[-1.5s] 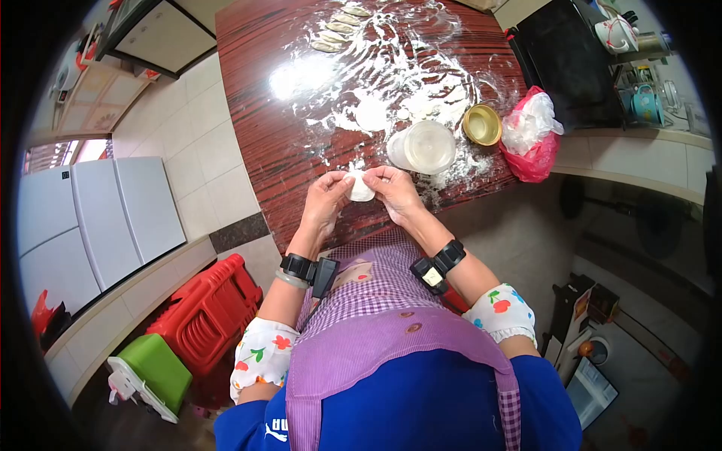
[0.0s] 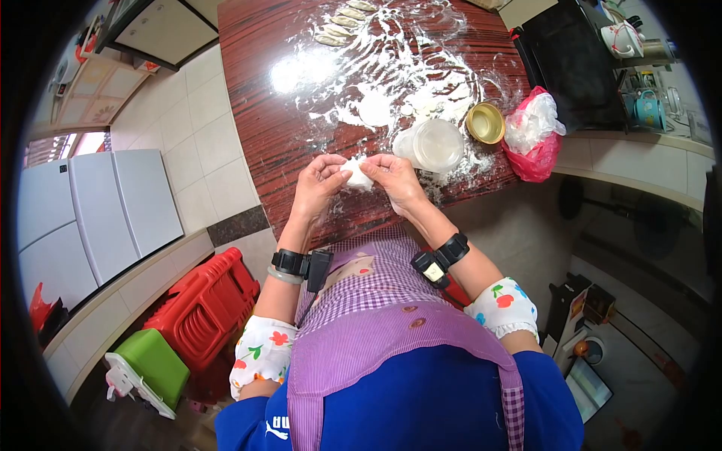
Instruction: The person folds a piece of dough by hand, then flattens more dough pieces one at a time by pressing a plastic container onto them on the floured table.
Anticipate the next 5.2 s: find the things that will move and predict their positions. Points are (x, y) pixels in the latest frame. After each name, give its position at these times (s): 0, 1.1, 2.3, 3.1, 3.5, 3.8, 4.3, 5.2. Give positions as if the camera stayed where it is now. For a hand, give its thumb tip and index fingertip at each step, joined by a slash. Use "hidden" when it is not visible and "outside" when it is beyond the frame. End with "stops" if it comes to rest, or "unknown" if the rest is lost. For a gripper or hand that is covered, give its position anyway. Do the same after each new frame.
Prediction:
clear plastic container: (430, 145) (430, 145) (430, 145) (430, 145) (430, 145) (438, 149) (437, 131) (510, 133)
large round dough wrapper: (358, 173) (356, 176) (356, 172) (353, 176) (369, 133) (374, 109) stops
left hand: (346, 171)/(343, 159) (346, 162)/(344, 153) (348, 171)/(345, 158) (340, 168)/(339, 158) (366, 122)/(365, 117) (345, 109)/(339, 102) (403, 116)/(401, 111) (404, 167)/(418, 150)
right hand: (360, 166)/(359, 165) (362, 167)/(359, 168) (357, 175)/(355, 166) (362, 162)/(358, 163) (410, 194)/(410, 186) (438, 185)/(449, 163) (404, 174)/(429, 124) (465, 164)/(502, 132)

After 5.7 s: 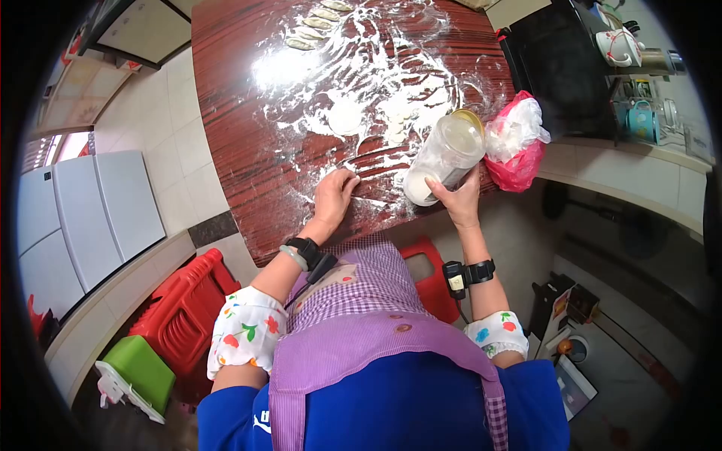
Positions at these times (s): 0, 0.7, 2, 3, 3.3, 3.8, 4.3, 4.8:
clear plastic container: (414, 164) (334, 178) (331, 156) (384, 158) (358, 154) (334, 194) (330, 191) (330, 166)
small white dough piece: (353, 178) hidden hidden (344, 163) (341, 183) hidden hidden hidden
left hand: (356, 181)/(351, 178) (278, 147)/(273, 135) (318, 131)/(311, 105) (341, 168)/(338, 164) (334, 202)/(337, 187) (329, 181)/(322, 157) (325, 178)/(317, 153) (321, 147)/(314, 122)

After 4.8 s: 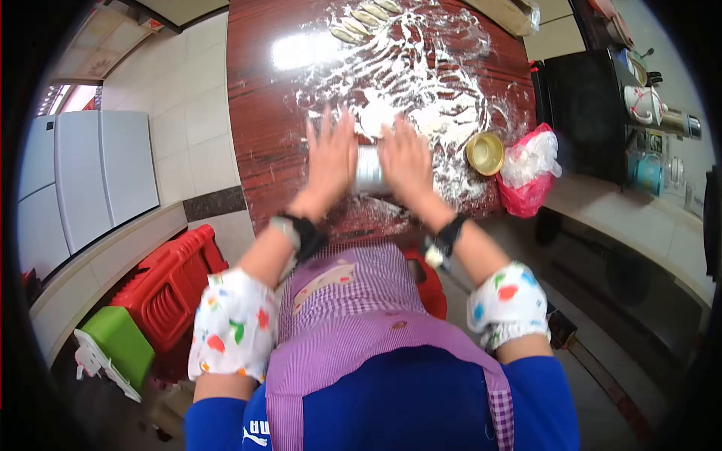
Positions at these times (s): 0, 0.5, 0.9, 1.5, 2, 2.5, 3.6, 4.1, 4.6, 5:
clear plastic container: (368, 168) (377, 144) (427, 158) (375, 159) (353, 168) (367, 160) (443, 176) (441, 182) stops
left hand: (353, 145)/(351, 119) (347, 186)/(342, 175) (364, 178)/(360, 169) (317, 180)/(316, 166) (351, 130)/(350, 109) (357, 115)/(358, 86) (274, 164)/(255, 139) (330, 219)/(310, 179) (378, 203)/(369, 167) (359, 164)/(354, 154)
right hand: (379, 151)/(388, 127) (383, 176)/(389, 124) (415, 178)/(447, 140) (377, 187)/(400, 138) (355, 177)/(365, 147) (375, 150)/(385, 130) (429, 196)/(466, 163) (428, 204)/(462, 169) (429, 202)/(464, 170) (424, 206)/(460, 173)

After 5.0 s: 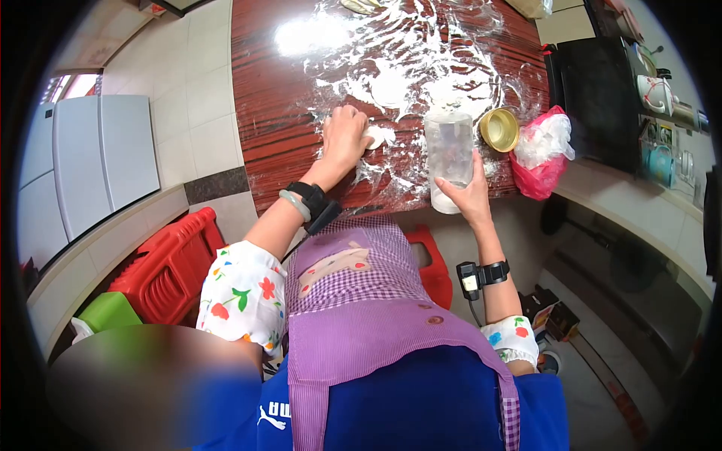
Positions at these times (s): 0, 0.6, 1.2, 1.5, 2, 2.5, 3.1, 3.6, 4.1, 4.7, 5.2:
clear plastic container: (450, 158) (426, 151) (362, 148) (371, 127) (377, 126) (407, 105) (448, 138) (377, 153) (378, 151) (377, 170) (372, 140)
small white dough piece: (372, 136) (345, 157) (362, 149) (370, 146) (370, 146) (371, 144) (386, 147) (377, 160) stops
left hand: (369, 136)/(364, 125) (358, 196)/(353, 159) (336, 121)/(330, 96) (365, 77)/(358, 53) (352, 80)/(347, 57) (367, 147)/(359, 134) (382, 182)/(387, 151) (336, 136)/(331, 114) (370, 129)/(359, 100) (364, 167)/(362, 134) (320, 162)/(318, 155)
right hand: (437, 181)/(475, 148) (415, 177)/(450, 135) (371, 174)/(373, 128) (380, 109)/(392, 95) (384, 111)/(397, 90) (406, 140)/(435, 90) (438, 163)/(470, 128) (393, 178)/(389, 133) (386, 149)/(396, 125) (382, 170)/(386, 138) (385, 160)/(385, 110)

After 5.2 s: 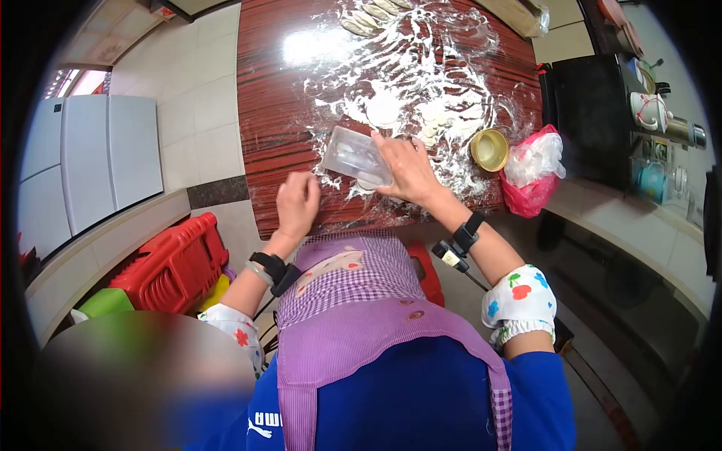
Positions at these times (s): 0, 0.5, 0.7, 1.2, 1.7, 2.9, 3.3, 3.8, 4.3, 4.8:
clear plastic container: (364, 159) (442, 158) (437, 161) (389, 146) (380, 154) (442, 146) (388, 154) (376, 165) (390, 151) (392, 145)
small white dough piece: (368, 179) (372, 178) (375, 153) (376, 167) hidden (377, 165) stops
left hand: (316, 178)/(314, 172) (367, 174)/(362, 167) (371, 167)/(374, 160) (335, 170)/(345, 154) (368, 121)/(364, 97) (361, 184)/(376, 164) (353, 187)/(359, 167) (377, 125)/(371, 99) (387, 121)/(385, 93) (371, 123)/(375, 96)
right hand: (376, 178)/(377, 131) (427, 175)/(457, 148) (421, 180)/(455, 152) (394, 182)/(417, 133) (387, 138)/(396, 130) (428, 168)/(463, 133) (394, 183)/(412, 136) (386, 153)/(393, 133) (399, 126)/(412, 106) (400, 118)/(413, 101)

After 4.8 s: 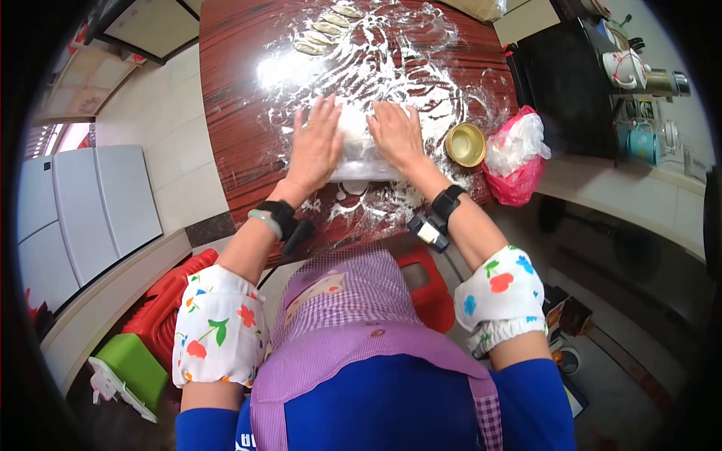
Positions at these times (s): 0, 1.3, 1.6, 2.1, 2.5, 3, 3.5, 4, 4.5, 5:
clear plastic container: (361, 160) (357, 179) (359, 189) (360, 201) (362, 190) (368, 151) (368, 168) (427, 167) (409, 169) (403, 174)
left hand: (335, 142)/(334, 115) (332, 206)/(335, 189) (356, 184)/(354, 161) (348, 199)/(346, 167) (349, 181)/(341, 149) (304, 148)/(302, 137) (330, 182)/(329, 180) (355, 179)/(349, 173) (356, 196)/(363, 183) (351, 181)/(353, 179)
right hand: (365, 131)/(375, 111) (366, 203)/(374, 155) (362, 203)/(373, 172) (366, 210)/(375, 181) (371, 188)/(380, 161) (371, 148)/(386, 116) (386, 199)/(387, 142) (422, 195)/(433, 164) (404, 203)/(438, 164) (400, 206)/(432, 166)

